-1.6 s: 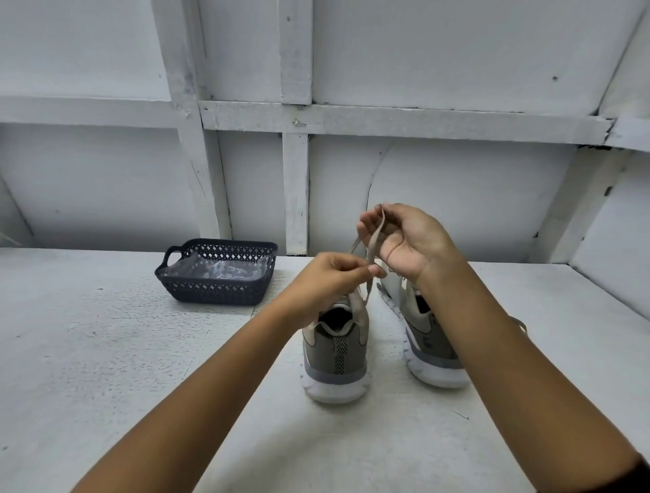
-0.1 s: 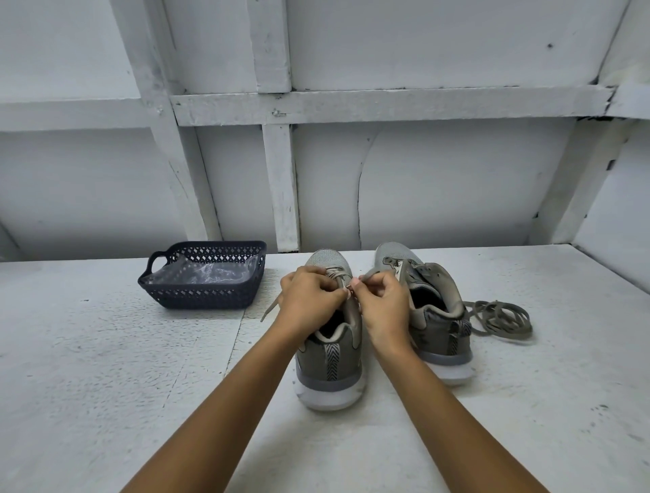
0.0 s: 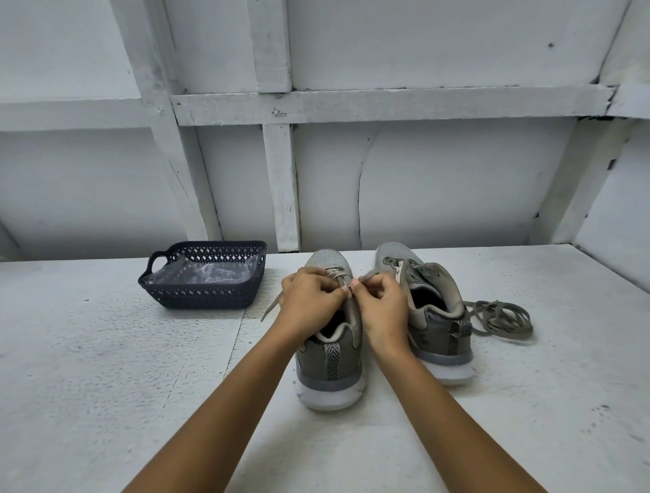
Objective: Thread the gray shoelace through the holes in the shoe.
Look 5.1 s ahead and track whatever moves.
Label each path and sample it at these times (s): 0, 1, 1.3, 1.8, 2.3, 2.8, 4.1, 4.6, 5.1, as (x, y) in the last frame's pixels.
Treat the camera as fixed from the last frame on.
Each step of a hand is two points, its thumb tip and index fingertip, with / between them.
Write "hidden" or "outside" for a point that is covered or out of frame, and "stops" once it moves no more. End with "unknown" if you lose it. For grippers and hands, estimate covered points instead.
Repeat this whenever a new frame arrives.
gray shoelace: (343, 278) (340, 278) (324, 279) (307, 287) (319, 292) (277, 293) (295, 285) (304, 283) (314, 282)
left hand: (348, 285)/(350, 297) (344, 287)/(339, 299) (277, 255)/(282, 260) (208, 251)/(209, 251) (296, 304)/(305, 287) (276, 238)/(284, 245) (282, 279)/(288, 277) (295, 284)/(298, 284) (303, 281)/(308, 278)
right hand: (352, 279)/(359, 286) (342, 283)/(343, 290) (346, 281)/(345, 282) (346, 281)/(343, 281) (344, 279)/(343, 282) (287, 282)/(293, 296) (301, 272)/(317, 285) (317, 285)/(321, 292) (313, 284)/(317, 295)

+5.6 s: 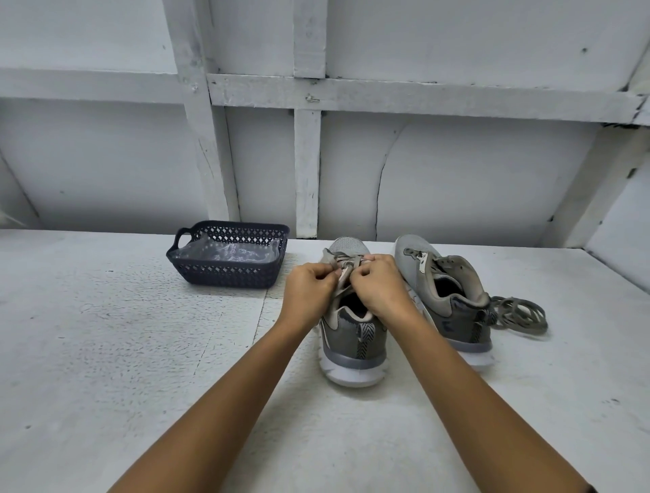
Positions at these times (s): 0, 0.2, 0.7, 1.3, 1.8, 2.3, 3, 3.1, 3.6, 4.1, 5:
gray shoelace: (344, 268) (345, 268) (344, 267) (343, 267) (359, 279) (342, 273) (357, 277) stops
left hand: (340, 267)/(343, 265) (339, 268)/(342, 273) (343, 279)/(335, 287) (339, 276)/(337, 274) (336, 269)/(326, 259) (335, 272)/(330, 262) (334, 269)/(338, 263) (327, 267)/(340, 267) (329, 251)/(330, 258) (340, 264)/(341, 268) (340, 259)/(344, 263)
right hand: (355, 271)/(347, 277) (349, 279)/(350, 287) (351, 284)/(330, 281) (354, 265)/(347, 275) (397, 240)/(393, 245) (338, 274)/(341, 270) (372, 268)/(371, 284) (382, 257)/(372, 266) (374, 251)/(373, 261) (361, 261)/(360, 263) (368, 259)/(360, 265)

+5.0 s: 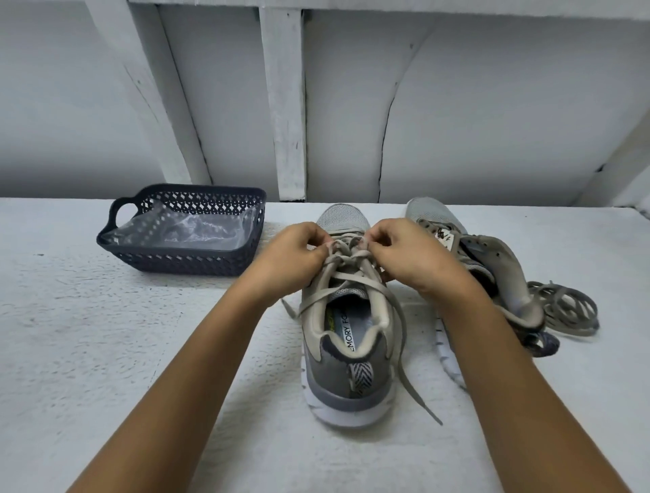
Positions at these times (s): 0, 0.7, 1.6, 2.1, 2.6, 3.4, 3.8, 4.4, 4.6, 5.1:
left hand: (330, 241)/(336, 249) (332, 249)/(337, 253) (329, 238)/(332, 242) (323, 235)/(326, 233) (323, 223)/(323, 227) (324, 224)/(327, 228) (326, 223)/(332, 221) (323, 223)/(325, 232) (325, 225)/(327, 225) (329, 226)/(330, 236)
right hand: (368, 241)/(358, 252) (354, 244)/(351, 248) (356, 239)/(350, 240) (360, 230)/(354, 230) (356, 222)/(354, 225) (361, 220)/(356, 224) (354, 220)/(354, 216) (360, 222)/(361, 224) (357, 221)/(356, 224) (356, 227)/(354, 232)

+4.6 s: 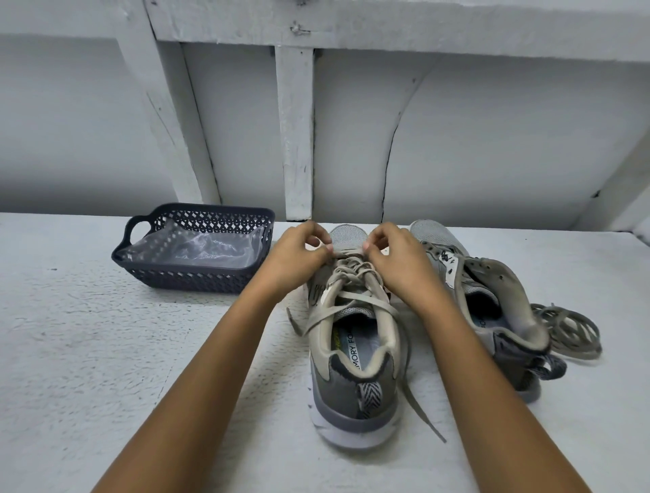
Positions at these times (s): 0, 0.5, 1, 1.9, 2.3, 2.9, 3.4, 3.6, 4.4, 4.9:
left hand: (332, 245)/(334, 246) (336, 247)/(337, 256) (349, 258)/(348, 265) (326, 253)/(329, 263) (346, 264)/(347, 271) (319, 268)/(330, 275) (354, 262)/(351, 272) (341, 255)/(344, 272) (344, 270)/(344, 271) (339, 287)/(319, 267)
right hand: (363, 242)/(362, 245) (362, 248)/(360, 252) (355, 252)/(352, 255) (379, 256)/(375, 261) (359, 265)/(357, 274) (381, 262)/(378, 265) (359, 261)/(355, 266) (366, 255)/(365, 265) (363, 268)/(358, 261) (367, 288)/(377, 248)

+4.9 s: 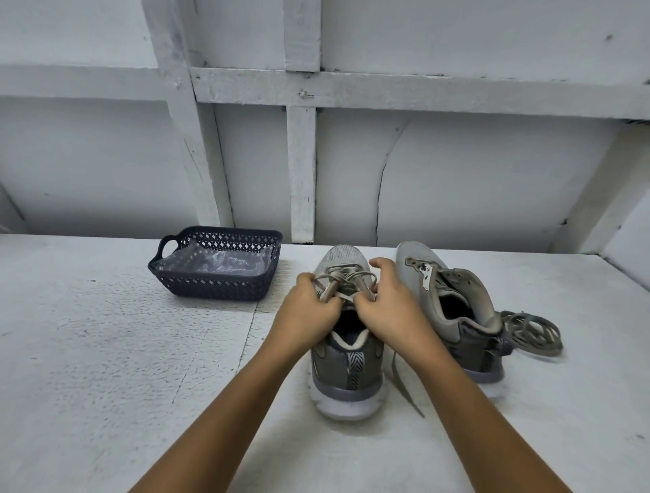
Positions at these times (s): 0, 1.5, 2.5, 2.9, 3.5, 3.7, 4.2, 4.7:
gray shoelace: (346, 284) (350, 295) (347, 284) (343, 280) (345, 279) (345, 279) (351, 279) (350, 269)
left hand: (335, 290)/(319, 275) (341, 303)/(334, 308) (324, 294)/(332, 292) (336, 296)/(329, 298) (336, 285)/(341, 261) (335, 297)/(328, 271) (336, 255)/(334, 258) (345, 249)/(344, 253)
right hand: (358, 290)/(367, 259) (366, 298)/(367, 297) (362, 301)/(360, 292) (359, 289)/(364, 290) (355, 280)/(360, 283) (353, 285)/(352, 260) (369, 269)/(372, 275) (359, 231)/(359, 246)

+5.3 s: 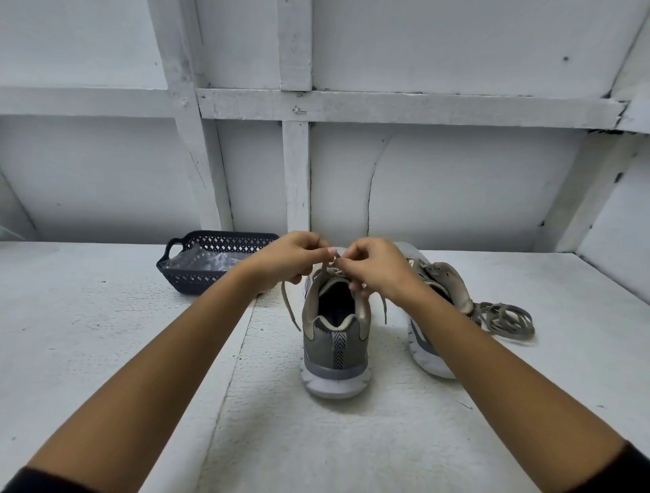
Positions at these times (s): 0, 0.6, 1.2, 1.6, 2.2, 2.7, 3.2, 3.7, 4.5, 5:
gray shoelace: (334, 264) (330, 259) (335, 260) (338, 263) (340, 265) (342, 257) (346, 264) (341, 263) (338, 269) (341, 278)
left hand: (337, 249)/(332, 262) (326, 246)/(323, 245) (329, 251)/(329, 251) (317, 256)/(320, 255) (322, 246)/(335, 247) (339, 263)/(331, 246) (351, 256)/(355, 242) (336, 252)/(341, 264) (295, 250)/(303, 269) (324, 283)/(325, 291)
right hand: (334, 259)/(342, 266) (332, 254)/(329, 264) (351, 239)/(343, 238) (357, 251)/(355, 260) (358, 240)/(346, 249) (345, 260)/(350, 251) (347, 244)/(341, 257) (347, 236)/(352, 271) (376, 269)/(369, 283) (349, 285)/(337, 291)

